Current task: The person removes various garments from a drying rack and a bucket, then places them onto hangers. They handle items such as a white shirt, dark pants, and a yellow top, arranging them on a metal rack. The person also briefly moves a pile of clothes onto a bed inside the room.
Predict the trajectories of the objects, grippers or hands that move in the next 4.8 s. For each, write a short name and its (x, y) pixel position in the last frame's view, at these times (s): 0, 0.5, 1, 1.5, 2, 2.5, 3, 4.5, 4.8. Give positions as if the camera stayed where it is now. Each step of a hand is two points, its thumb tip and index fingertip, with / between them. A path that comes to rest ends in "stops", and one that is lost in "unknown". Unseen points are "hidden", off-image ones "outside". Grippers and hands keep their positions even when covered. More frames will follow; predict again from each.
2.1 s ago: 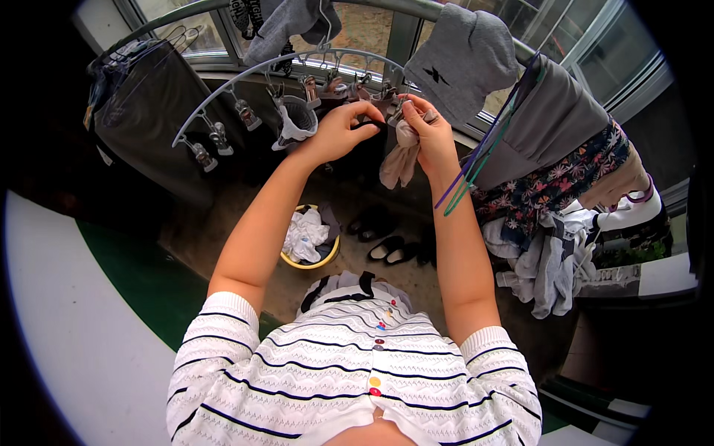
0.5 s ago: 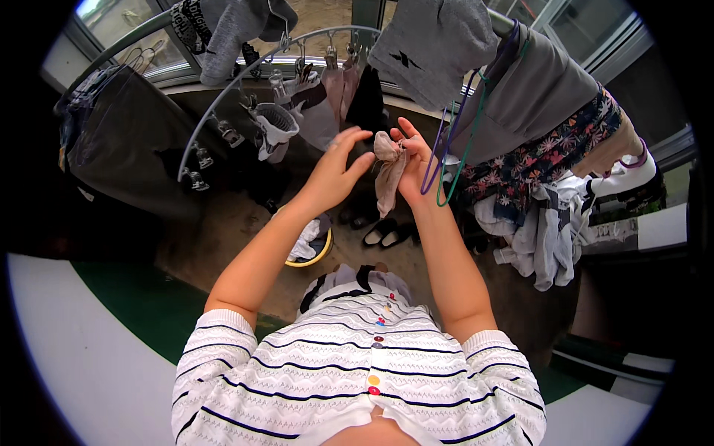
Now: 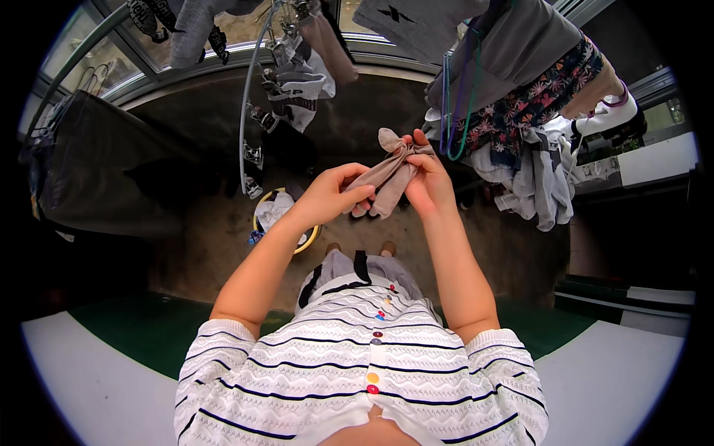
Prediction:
pair of beige socks: (388, 176) (432, 187) (453, 203) (453, 205) (441, 218) (442, 200) (442, 201) (452, 203) (452, 203)
left hand: (373, 191)/(377, 182) (377, 186)/(373, 191) (438, 217)/(435, 198) (446, 222)/(443, 213) (444, 225)/(443, 192) (445, 205)/(441, 198) (438, 207)/(445, 198) (447, 203)/(455, 188) (445, 204)/(454, 187)
right hand: (410, 159)/(413, 131) (450, 171)/(428, 157) (467, 201)/(461, 187) (456, 216)/(462, 191) (462, 219)/(463, 202) (472, 188)/(481, 186) (476, 194)/(483, 176) stops

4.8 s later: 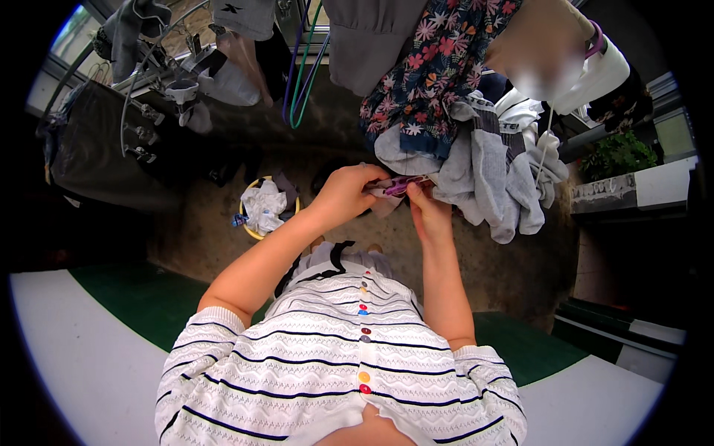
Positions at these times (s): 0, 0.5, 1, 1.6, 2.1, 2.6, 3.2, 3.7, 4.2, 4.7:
purple clothes peg: (400, 186) (398, 186) (403, 186) (424, 183) hidden hidden hidden hidden hidden hidden
white T-shirt: (263, 206) (263, 206) (263, 206) (263, 206) (263, 206) (263, 206) (263, 206) (252, 208) (187, 216) (160, 191)
left hand: (372, 197)/(386, 179) (378, 198)/(383, 180) (380, 198)/(386, 180) (380, 204)/(378, 180) (248, 224)/(239, 226) (166, 240)/(163, 235) (201, 255)/(200, 252) (243, 270)/(244, 268) (204, 247)/(215, 249) (130, 200)/(138, 190)
right hand: (410, 188)/(424, 164) (404, 188)/(423, 160) (407, 189)/(422, 164) (420, 194)/(434, 173) (349, 204)/(352, 202) (200, 216)/(198, 209) (251, 218)/(250, 207) (253, 213)/(252, 200) (180, 203)/(184, 202) (162, 153)/(165, 142)

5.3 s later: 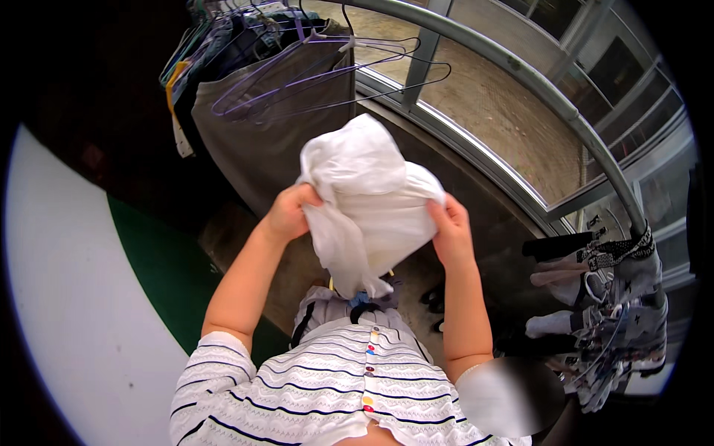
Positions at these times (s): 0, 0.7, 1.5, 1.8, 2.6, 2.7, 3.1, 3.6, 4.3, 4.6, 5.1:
white T-shirt: (363, 198) (373, 183) (369, 206) (355, 202) (371, 217) (345, 230) (296, 234) (283, 213) (337, 210) (354, 200) (360, 185)
blue wire hanger: (363, 87) (363, 87) (363, 87) (363, 87) (363, 87) (363, 87) (336, 91) (391, 160) (471, 233) (419, 241) (441, 236)
left hand: (307, 199)/(337, 177) (247, 144)/(280, 134) (346, 184)/(386, 180) (311, 147)/(351, 154) (354, 190)/(359, 184) (351, 192)/(354, 189) (310, 203)/(315, 199) (291, 188)/(287, 183) (354, 164)/(357, 172) (349, 96)/(356, 114) (317, 66)/(329, 83)
right hand: (431, 203)/(421, 192) (511, 225)/(529, 178) (367, 278)/(367, 264) (422, 233)/(403, 219) (431, 204)/(450, 170) (423, 200)/(434, 169) (363, 60)/(362, 60) (418, 140)/(404, 140) (481, 245)/(461, 257) (436, 255)/(422, 261) (468, 261)/(457, 272)

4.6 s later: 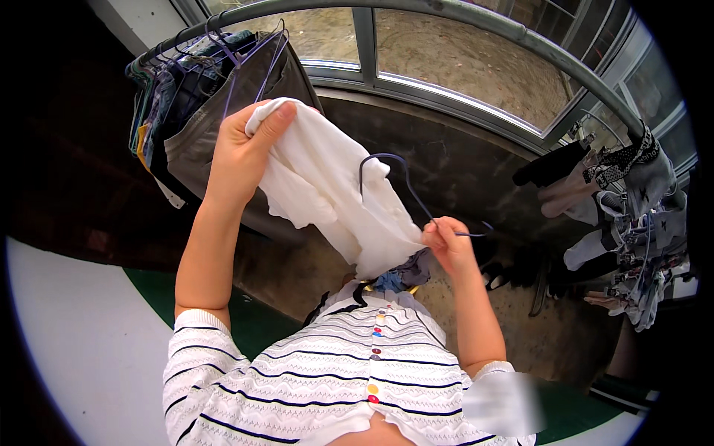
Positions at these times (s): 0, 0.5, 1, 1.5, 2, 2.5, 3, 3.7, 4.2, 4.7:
white T-shirt: (340, 195) (345, 180) (389, 207) (413, 215) (419, 203) (454, 221) (420, 222) (396, 216) (398, 214) (450, 219)
blue wire hanger: (418, 212) (438, 200) (491, 213) (484, 188) (496, 172) (480, 166) (445, 175) (372, 146) (407, 160) (528, 179)
left hand: (286, 105)/(302, 117) (248, 89)/(268, 99) (305, 140)/(321, 136) (316, 146)/(334, 146) (319, 156)/(332, 133) (375, 174)/(378, 168) (390, 177)/(388, 172) (310, 157)/(312, 154) (336, 166)/(336, 162) (349, 182)/(350, 171)
right hand: (440, 220)/(429, 230) (472, 216)/(465, 230) (500, 219)/(497, 227) (511, 194)/(516, 201) (512, 174)/(513, 181) (494, 153)/(505, 162) (441, 167)/(457, 175) (487, 193)/(484, 207) (460, 184)/(468, 154) (546, 178)/(549, 178)

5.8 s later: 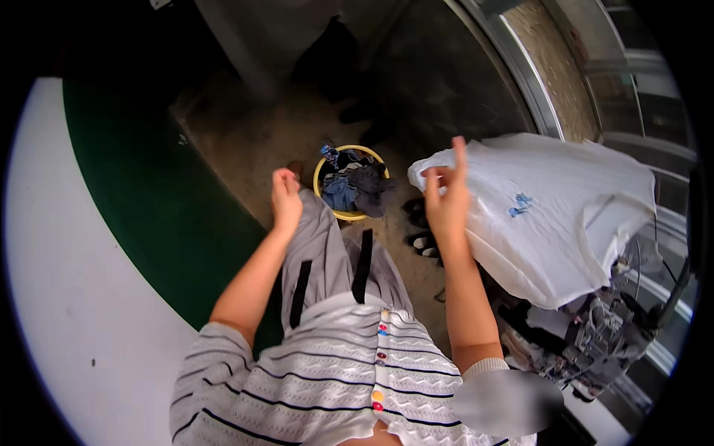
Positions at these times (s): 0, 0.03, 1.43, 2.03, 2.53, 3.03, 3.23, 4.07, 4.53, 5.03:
dark gray pants: (371, 190) (371, 190) (367, 189) (350, 211) (409, 274) (360, 319) (368, 312) (358, 130) (213, 176) (209, 173)
left hand: (289, 173)/(292, 172) (291, 184)/(294, 184) (323, 228)/(320, 223) (303, 192)/(310, 181) (354, 247)/(384, 255) (321, 261)/(455, 210) (278, 243)/(361, 170) (246, 89)/(244, 57) (243, 116)/(265, 98) (249, 131)/(259, 109)
right hand: (434, 185)/(459, 154) (417, 186)/(432, 157) (365, 217)/(369, 210) (400, 272)/(412, 242) (496, 336)/(505, 330) (448, 268)/(447, 235) (545, 350)/(556, 302) (503, 153)/(515, 148) unknown

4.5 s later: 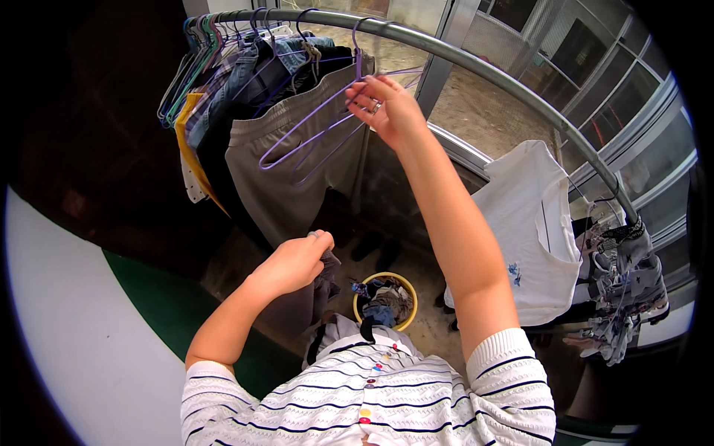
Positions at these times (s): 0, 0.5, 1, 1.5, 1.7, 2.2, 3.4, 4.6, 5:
dark gray pants: (312, 290) (311, 285) (374, 262) (382, 262) (385, 266) (392, 233) (458, 235) stops
dark purple wire hanger: (355, 128) (447, 199) (454, 249) (455, 247) (443, 249) (465, 204) (515, 136) hidden hidden
khaki trousers: (296, 156) (296, 156) (296, 156) (296, 156) (296, 156) (296, 156) (311, 158) (316, 144) (337, 153)
left hand: (317, 261)/(325, 250) (323, 266)/(326, 254) (354, 254)/(359, 238) (331, 235)/(335, 217) (354, 248)/(376, 215) (339, 216)/(339, 192) (273, 141)/(269, 125) (289, 173)/(284, 133) (303, 178)/(311, 138)
right hand: (369, 77)/(368, 77) (456, 181)/(444, 189) (458, 239)/(442, 257) (462, 241)/(465, 249) (448, 245)/(452, 251) (479, 212)/(470, 200) (451, 158)/(465, 128) (464, 187)/(487, 152) (322, 88)/(338, 77)

